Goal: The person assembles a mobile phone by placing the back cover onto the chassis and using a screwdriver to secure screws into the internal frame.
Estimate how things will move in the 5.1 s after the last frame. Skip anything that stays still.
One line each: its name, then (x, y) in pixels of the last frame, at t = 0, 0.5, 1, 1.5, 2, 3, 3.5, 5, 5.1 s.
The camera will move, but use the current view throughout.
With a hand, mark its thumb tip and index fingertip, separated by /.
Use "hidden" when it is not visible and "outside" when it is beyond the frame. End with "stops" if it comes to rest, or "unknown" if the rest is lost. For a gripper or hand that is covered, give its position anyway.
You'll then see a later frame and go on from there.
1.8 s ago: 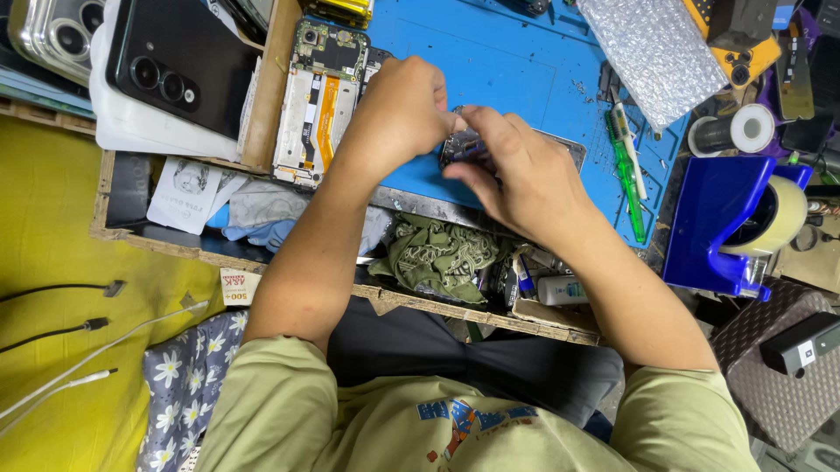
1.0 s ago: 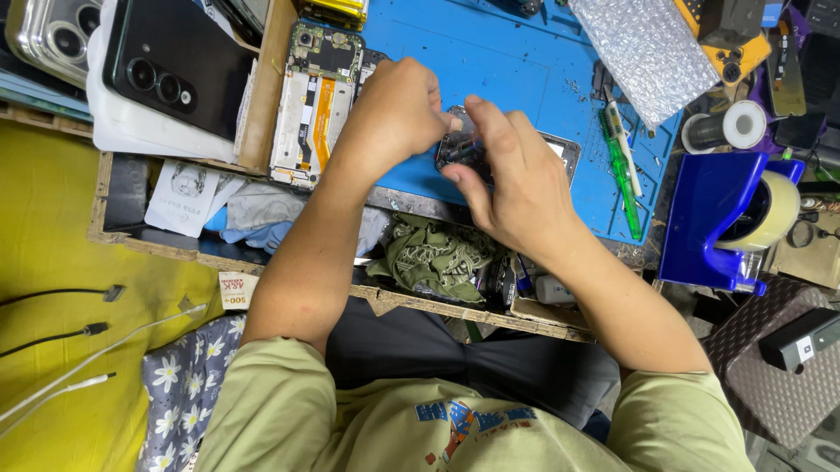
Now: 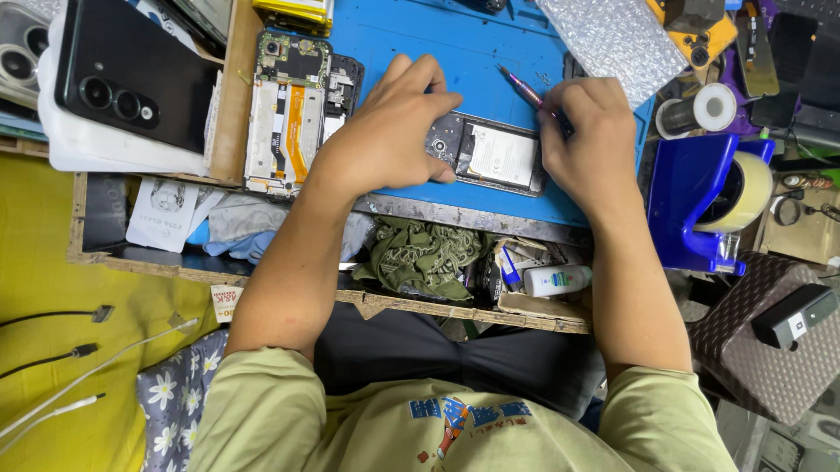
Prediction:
black Infinix smartphone: (483, 152) (487, 152) (501, 154) (496, 159) (506, 152) (529, 212) (530, 213) (511, 140) (512, 134)
left hand: (444, 183)/(456, 104) (441, 186)/(456, 108) (468, 153)/(466, 137) (472, 170)/(471, 151) (472, 161)/(473, 143) (530, 217)/(539, 195) (521, 237)/(521, 199) (498, 124)/(483, 111) (482, 97)/(474, 90)
right hand: (548, 116)/(555, 110) (507, 194)/(524, 120) (527, 163)/(543, 151) (510, 173)/(517, 155) (534, 167)/(542, 138) (530, 203)/(549, 173) (549, 213)/(567, 200) (527, 172)/(534, 142) (535, 182)/(547, 137)

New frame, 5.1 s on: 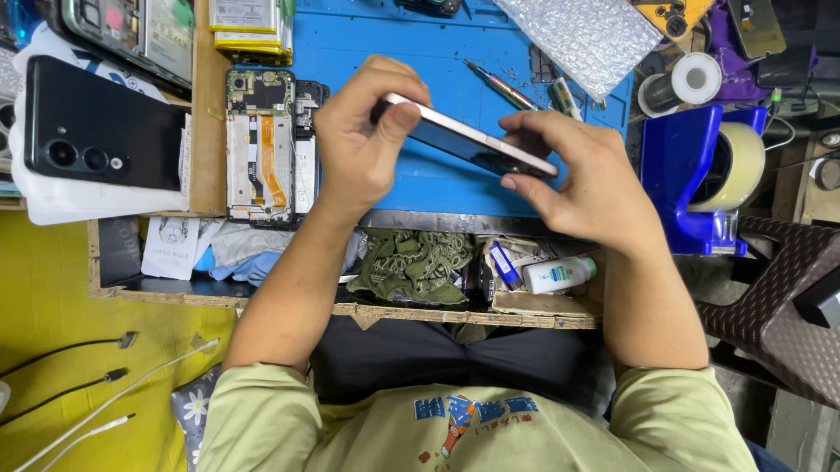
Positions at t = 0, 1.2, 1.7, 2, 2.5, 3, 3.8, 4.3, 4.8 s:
black Infinix smartphone: (469, 136) (483, 137) (487, 158) (490, 166) (459, 111) (502, 98) (495, 120) (499, 119) (501, 116)
left hand: (424, 106)/(422, 99) (461, 120)/(520, 144) (487, 134)/(486, 118) (490, 144)/(491, 124) (451, 98)/(444, 75) (457, 122)/(465, 89) (446, 95)/(460, 89) (447, 95)/(461, 92) (436, 89)/(459, 87)
right hand: (504, 180)/(510, 134) (521, 132)/(513, 106) (516, 145)/(511, 124) (511, 149)/(506, 121) (472, 165)/(509, 79) (561, 101)/(495, 81) (541, 111)/(465, 101) stops

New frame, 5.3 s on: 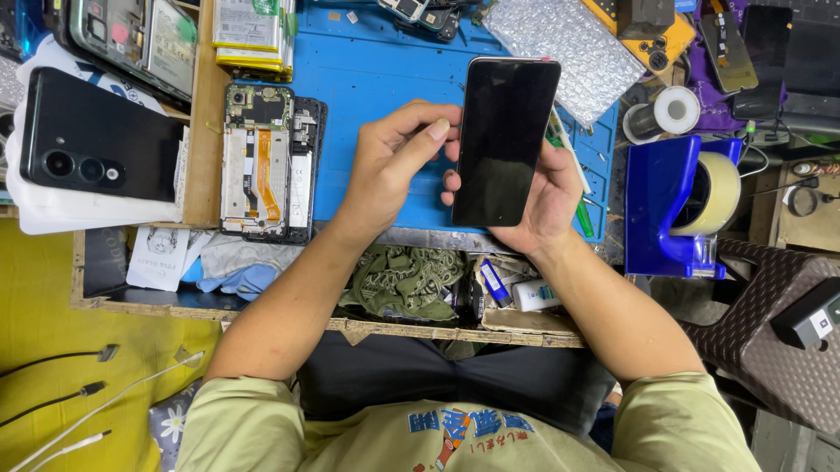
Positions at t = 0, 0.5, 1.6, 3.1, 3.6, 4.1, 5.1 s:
black Infinix smartphone: (504, 142) (503, 141) (500, 139) (499, 136) (485, 138) (459, 119) (479, 104)
left hand: (442, 126)/(463, 120) (440, 127)/(465, 122) (438, 127)/(461, 119) (437, 127)/(459, 115) (440, 126)/(445, 120) (414, 107)/(420, 87) (410, 103)/(439, 78)
right hand: (544, 135)/(468, 120) (545, 134)/(467, 119) (543, 132)/(463, 119) (539, 130)/(465, 119) (523, 138)/(462, 126) (527, 143)/(478, 117) (516, 158)/(486, 107)

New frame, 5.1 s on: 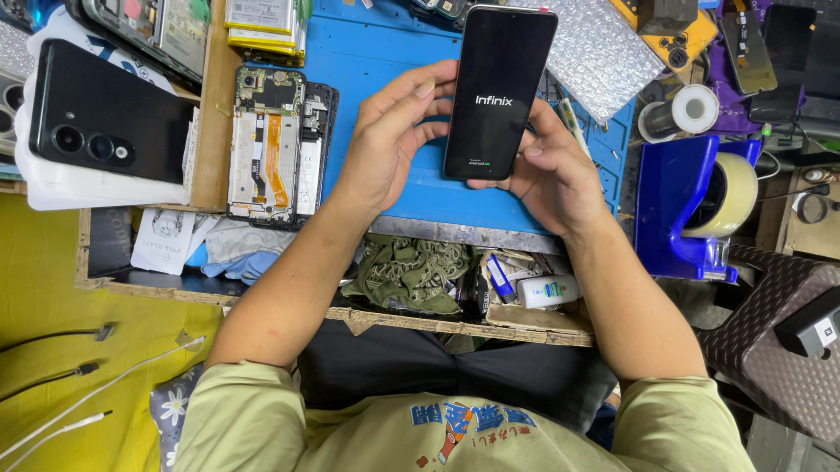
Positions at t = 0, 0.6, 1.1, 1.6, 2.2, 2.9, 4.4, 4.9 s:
black Infinix smartphone: (496, 94) (498, 98) (506, 94) (501, 110) (503, 115) (496, 112) (511, 114) (515, 116)
left hand: (426, 91)/(456, 67) (437, 101)/(462, 68) (521, 340)/(537, 308) outside outside outside (689, 463)/(697, 431) (682, 465)/(694, 432)
right hand: (531, 151)/(502, 99) (533, 159)/(508, 91) (542, 156)/(517, 93) (537, 166)/(519, 107) (536, 171)/(518, 113) (533, 171)/(514, 108) (547, 171)/(534, 101) (550, 165)/(538, 97)

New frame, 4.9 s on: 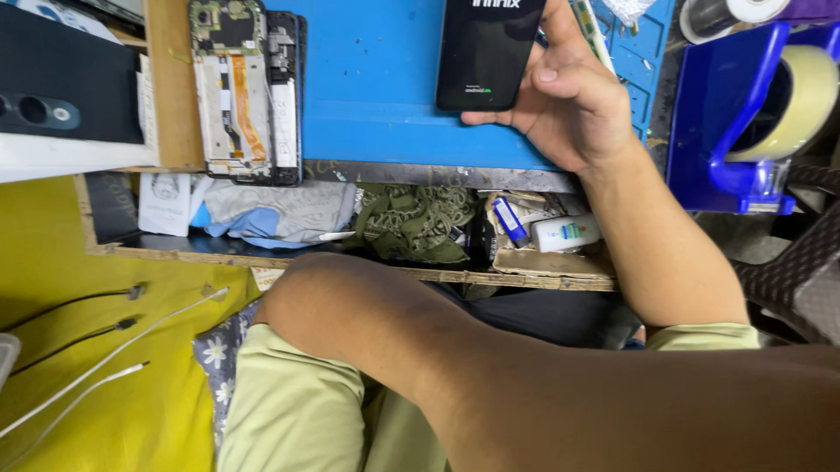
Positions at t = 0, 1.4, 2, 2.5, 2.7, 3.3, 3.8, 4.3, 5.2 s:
black Infinix smartphone: (492, 20) (484, 0) outside (502, 2) (500, 5) outside outside outside outside
left hand: (683, 431)/(706, 392) (702, 432)/(728, 393) (680, 397)/(711, 358) (692, 409)/(725, 371) (689, 418)/(723, 379) (586, 293)/(618, 260) (391, 30)/outside (455, 44)/outside outside
right hand: (539, 80)/outside (537, 80)/outside (548, 78)/outside (551, 78)/outside (545, 84)/(521, 2) (545, 85)/outside (548, 79)/outside (552, 76)/outside outside

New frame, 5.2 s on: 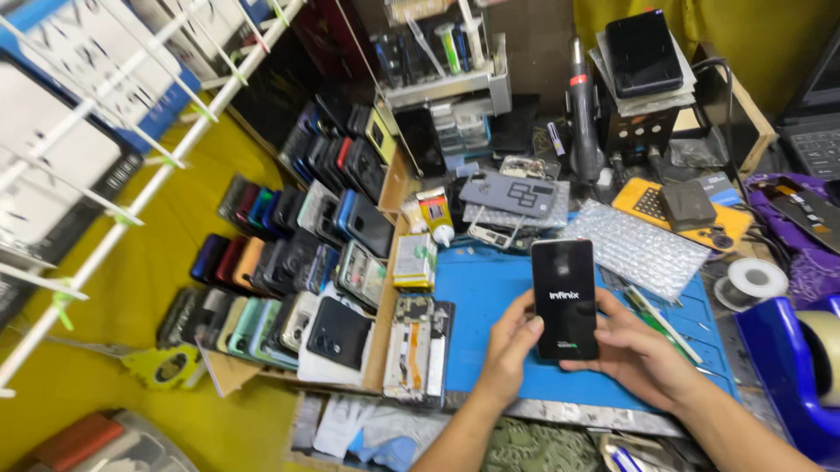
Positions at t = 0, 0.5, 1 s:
black Infinix smartphone: (564, 299) (545, 280) (552, 288)
left hand: (539, 322)/(547, 290) (518, 298)/(528, 270) (524, 309)/(535, 276)
right hand: (603, 331)/(573, 293) (580, 310)/(552, 274) (583, 321)/(559, 279)

